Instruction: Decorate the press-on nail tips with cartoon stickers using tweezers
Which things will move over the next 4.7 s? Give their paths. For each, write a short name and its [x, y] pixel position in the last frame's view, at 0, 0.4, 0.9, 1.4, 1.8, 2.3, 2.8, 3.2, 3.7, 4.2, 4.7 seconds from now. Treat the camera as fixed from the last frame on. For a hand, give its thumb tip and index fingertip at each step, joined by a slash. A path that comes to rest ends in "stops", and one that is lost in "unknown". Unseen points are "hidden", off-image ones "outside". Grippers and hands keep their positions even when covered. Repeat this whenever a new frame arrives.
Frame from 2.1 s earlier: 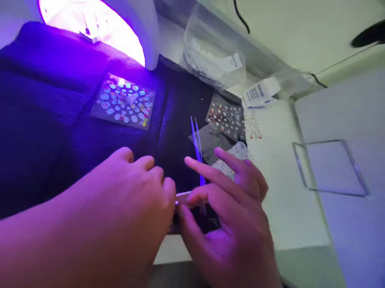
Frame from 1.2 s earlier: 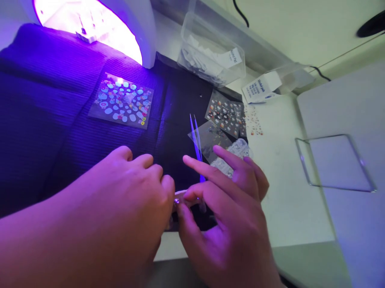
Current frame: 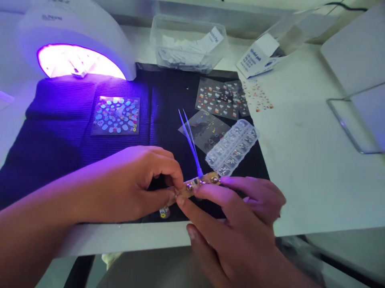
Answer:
left hand: [172, 189]/[180, 202] [170, 189]/[176, 201] [178, 184]/[167, 201] [185, 185]/[167, 199] [183, 185]/[166, 200] [185, 184]/[166, 199] [165, 181]/[171, 187] [170, 191]/[173, 196] [172, 193]/[172, 199] [163, 188]/[175, 189] [156, 203]/[174, 170]
right hand: [195, 218]/[178, 202] [195, 215]/[177, 199] [194, 213]/[177, 197] [192, 214]/[178, 197] [192, 215]/[178, 201] [192, 213]/[177, 198] [196, 216]/[178, 199] [192, 218]/[178, 196] [195, 218]/[177, 198] [222, 223]/[219, 220] [230, 230]/[258, 252]

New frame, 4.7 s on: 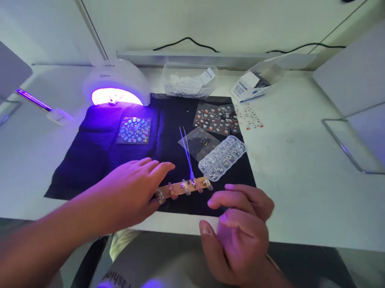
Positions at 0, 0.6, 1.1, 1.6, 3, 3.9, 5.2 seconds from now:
clear sticker sheet with colorful outline doodles: [199, 143] [199, 143] [199, 143] [197, 149] [179, 133] [174, 135] [161, 125]
left hand: [157, 196]/[172, 172] [140, 179]/[163, 154] [153, 138]/[165, 122] [149, 135]/[162, 120] [169, 151]/[177, 133] [165, 149]/[172, 133] [165, 144]/[153, 124]
right hand: [207, 216]/[218, 224] [306, 198]/[326, 195] [211, 152]/[210, 131] [215, 148]/[208, 136] [218, 129]/[214, 120] [210, 145]/[198, 144] unknown

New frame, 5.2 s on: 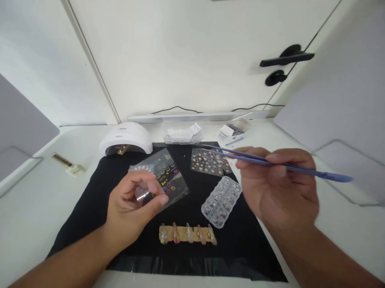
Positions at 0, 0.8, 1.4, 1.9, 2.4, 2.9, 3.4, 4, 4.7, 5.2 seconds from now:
clear sticker sheet with colorful outline doodles: [161, 179] [185, 214] [167, 216] [163, 233] [162, 239] [164, 234] [163, 235] stops
purple tweezers: [274, 163] [245, 212] [216, 214] [203, 198] [197, 204] [204, 209] [202, 208] [203, 208] [201, 209] [199, 208]
left hand: [165, 195]/[155, 180] [156, 198]/[158, 164] [168, 210]/[176, 200] [165, 217]/[173, 216] [168, 226]/[174, 229] [167, 223]/[172, 230] [167, 225]/[172, 232] stops
right hand: [280, 165]/[262, 162] [274, 221]/[237, 221] [252, 227]/[213, 228] [225, 204]/[213, 201] [214, 205]/[203, 209] [217, 213]/[202, 217] [215, 211]/[194, 215] [213, 212]/[196, 215] [213, 214]/[194, 215] [207, 211]/[190, 214]

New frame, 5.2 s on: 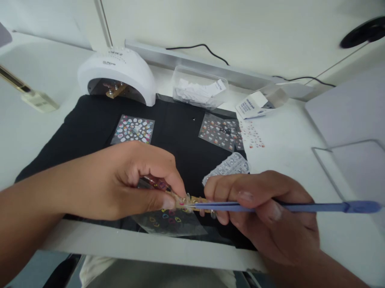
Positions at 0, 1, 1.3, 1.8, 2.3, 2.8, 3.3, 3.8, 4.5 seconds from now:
clear sticker sheet with colorful outline doodles: [168, 214] [162, 215] [162, 214] [162, 214] [163, 215] [162, 215] [162, 215] [158, 215] [170, 218]
purple tweezers: [280, 207] [250, 196] [251, 197] [248, 196] [250, 197] [251, 196] [265, 190] [291, 201] [256, 212]
left hand: [172, 198]/[181, 208] [170, 197]/[178, 206] [171, 196]/[177, 207] [170, 198]/[177, 209] [174, 200]/[177, 209] [174, 202]/[175, 210] [175, 202]/[178, 208] [172, 195]/[180, 179] [177, 204]/[188, 189]
right hand: [264, 203]/[243, 206] [246, 183]/[231, 192] [247, 185]/[231, 191] [246, 185]/[235, 191] [246, 186]/[235, 193] [247, 185]/[237, 191] [283, 180]/[257, 190] [301, 210]/[284, 200] [207, 204]/[230, 206]

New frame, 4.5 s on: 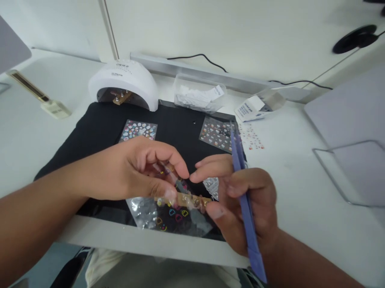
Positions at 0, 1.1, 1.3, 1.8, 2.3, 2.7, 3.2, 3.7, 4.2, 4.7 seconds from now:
clear sticker sheet with colorful outline doodles: [172, 209] [190, 193] [189, 194] [188, 195] [189, 198] [191, 198] [184, 205] stops
purple tweezers: [246, 202] [266, 201] [265, 205] [260, 206] [307, 206] hidden [330, 215] [324, 216] [322, 215] [322, 213]
left hand: [178, 197]/[188, 184] [181, 190]/[203, 168] [180, 192]/[203, 172] [181, 192]/[200, 178] [175, 188]/[198, 178] [171, 182]/[183, 189] [179, 198]/[180, 201] [179, 199]/[180, 202] [179, 200]/[185, 208] [181, 203]/[184, 208]
right hand: [205, 198]/[224, 197] [214, 185]/[242, 186] [211, 191]/[239, 189] [209, 196]/[235, 187] [304, 189]/[265, 193] unknown

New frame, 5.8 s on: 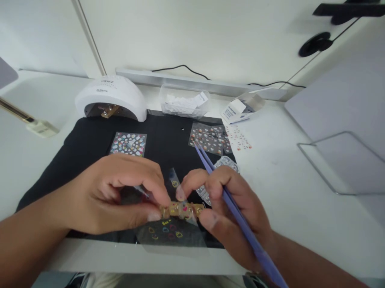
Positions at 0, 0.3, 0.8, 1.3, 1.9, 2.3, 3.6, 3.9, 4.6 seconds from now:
clear sticker sheet with colorful outline doodles: [170, 215] [172, 213] [172, 210] [176, 208] [176, 200] [157, 152] [151, 155] [151, 155] [167, 165]
purple tweezers: [238, 215] [233, 213] [237, 215] [241, 212] [240, 214] [266, 182] [233, 159] [227, 158] [298, 133]
left hand: [166, 209]/[168, 213] [166, 209]/[178, 203] [168, 208]/[187, 179] [166, 206]/[183, 174] [163, 193]/[182, 176] [145, 138]/[144, 129] [145, 145]/[147, 141] [146, 144]/[146, 143] [157, 156]/[156, 161]
right hand: [199, 211]/[211, 205] [190, 203]/[215, 207] [193, 200]/[216, 202] [198, 197]/[221, 201] [197, 200]/[220, 204] [263, 157]/[235, 163] [217, 154]/[223, 142] [213, 158]/[219, 144] [268, 125]/[279, 112]

